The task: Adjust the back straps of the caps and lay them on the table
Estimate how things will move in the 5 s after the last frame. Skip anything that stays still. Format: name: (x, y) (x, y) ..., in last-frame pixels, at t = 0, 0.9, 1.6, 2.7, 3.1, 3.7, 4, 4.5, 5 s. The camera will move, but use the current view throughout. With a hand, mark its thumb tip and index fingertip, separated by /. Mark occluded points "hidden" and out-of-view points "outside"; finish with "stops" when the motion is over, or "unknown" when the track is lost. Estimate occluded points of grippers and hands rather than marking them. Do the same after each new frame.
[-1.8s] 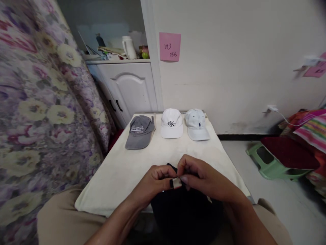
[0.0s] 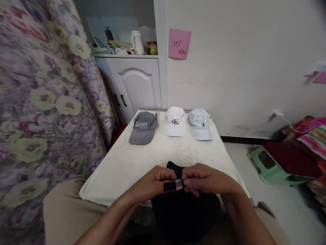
dark navy baseball cap: (185, 208) (182, 209) (184, 210) (184, 211) (184, 210) (185, 207) (184, 207) (172, 208) (150, 222)
left hand: (183, 188)/(177, 192) (177, 191)/(175, 191) (181, 189)/(173, 194) (180, 192)/(173, 197) (178, 188)/(170, 194) (169, 167)/(174, 191) (173, 173)/(173, 193) (164, 188)/(161, 192) (140, 189)/(139, 192)
right hand: (184, 186)/(187, 192) (183, 188)/(185, 194) (181, 189)/(185, 195) (181, 192)/(187, 197) (178, 193)/(186, 193) (177, 190)/(184, 193) (176, 189)/(184, 192) (180, 186)/(184, 188) (176, 188)/(173, 178)

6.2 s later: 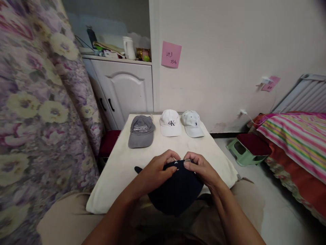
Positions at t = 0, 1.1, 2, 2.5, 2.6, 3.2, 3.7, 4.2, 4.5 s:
dark navy baseball cap: (176, 188) (183, 186) (181, 188) (180, 187) (180, 188) (179, 189) (177, 190) stops
left hand: (175, 168)/(180, 163) (175, 173)/(183, 161) (178, 173)/(182, 167) (178, 173)/(182, 166) (180, 175)/(182, 166) (179, 173)/(182, 167) (174, 177)/(177, 170) stops
right hand: (184, 164)/(186, 166) (188, 165)/(189, 166) (184, 171)/(184, 173) (184, 171)/(186, 169) (185, 169)/(187, 168) (184, 169)/(186, 168) (179, 171)/(183, 170) stops

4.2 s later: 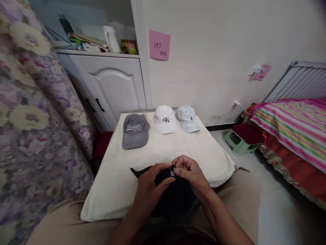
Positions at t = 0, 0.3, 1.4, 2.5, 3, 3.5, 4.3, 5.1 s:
left hand: (171, 177)/(171, 169) (173, 176)/(172, 170) (172, 177)/(172, 169) (172, 177)/(174, 170) (175, 179)/(176, 174) stops

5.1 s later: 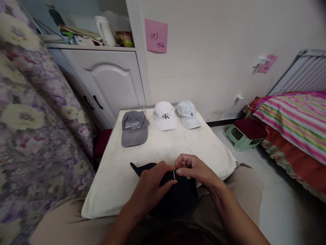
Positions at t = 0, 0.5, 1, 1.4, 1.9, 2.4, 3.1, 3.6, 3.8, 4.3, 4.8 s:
dark navy baseball cap: (174, 193) (174, 185) (182, 173) (191, 171) (193, 172) (201, 179) (205, 167) (193, 166) (189, 162) (179, 158) (176, 157)
left hand: (175, 180)/(175, 173) (175, 172)/(174, 159) (185, 165)/(182, 150) (191, 155)/(187, 160) (191, 153)/(187, 164) (195, 157)/(187, 166) (176, 146)/(175, 140) unknown
right hand: (177, 173)/(178, 170) (179, 163)/(175, 159) (183, 156)/(182, 157) (188, 155)/(189, 156) (192, 153)/(192, 156) (204, 151)/(201, 156) (211, 137)/(202, 136) (196, 135)/(190, 132) (194, 132)/(190, 132) (188, 135)/(184, 135) (190, 135)/(184, 136)

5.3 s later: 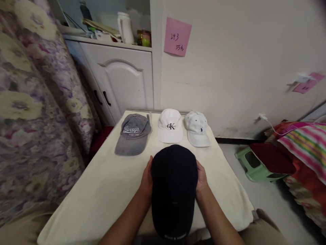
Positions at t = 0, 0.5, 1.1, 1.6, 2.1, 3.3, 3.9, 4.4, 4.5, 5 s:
dark navy baseball cap: (174, 191) (174, 191) (172, 190) (170, 193) (171, 196) (220, 178) (220, 179) (220, 180) (220, 179) (221, 183)
left hand: (155, 157)/(168, 158) (158, 169)/(163, 165) (153, 167)/(159, 161) (152, 165)/(164, 162) (153, 166)/(167, 164) (168, 169)/(176, 171) (170, 172)/(176, 174) (170, 173)/(175, 174) (170, 174)/(175, 176) (123, 168)/(125, 161)
right hand: (191, 158)/(186, 157) (194, 165)/(188, 164) (192, 235)/(184, 241) (191, 234)/(183, 226) (193, 237)/(183, 226) (239, 212)/(237, 205) (242, 212)/(242, 214) (244, 216)/(243, 215) (245, 217)/(244, 216) (199, 232)/(197, 239)

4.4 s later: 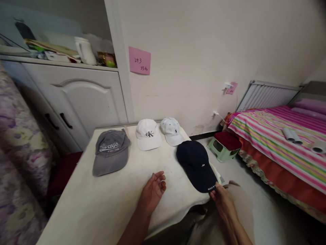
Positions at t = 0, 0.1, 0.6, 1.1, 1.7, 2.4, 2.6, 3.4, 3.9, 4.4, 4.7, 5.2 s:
gray cap with white lettering: (111, 151) (111, 151) (111, 151) (111, 151) (111, 151) (103, 141) (102, 137) (148, 197) (151, 218) (149, 221) (148, 190) (150, 225)
left hand: (157, 174)/(162, 173) (157, 175)/(162, 174) (108, 188)/(109, 180) (107, 186)/(108, 177) (105, 180)/(105, 173) (92, 153)/(90, 146) (90, 152)/(87, 142) (132, 218)/(137, 213) (132, 207)/(136, 201) (119, 209)/(124, 205) (109, 194)/(114, 176) (125, 220)/(130, 215)
right hand: (215, 184)/(215, 184) (216, 184)/(216, 185) (189, 209)/(189, 218) (162, 204)/(165, 209) (162, 206)/(164, 210) (162, 204)/(164, 210) (162, 204)/(164, 210) (166, 195)/(163, 188) (170, 193)/(162, 193) (172, 191)/(167, 187) (177, 165)/(172, 160) (172, 202)/(169, 202)

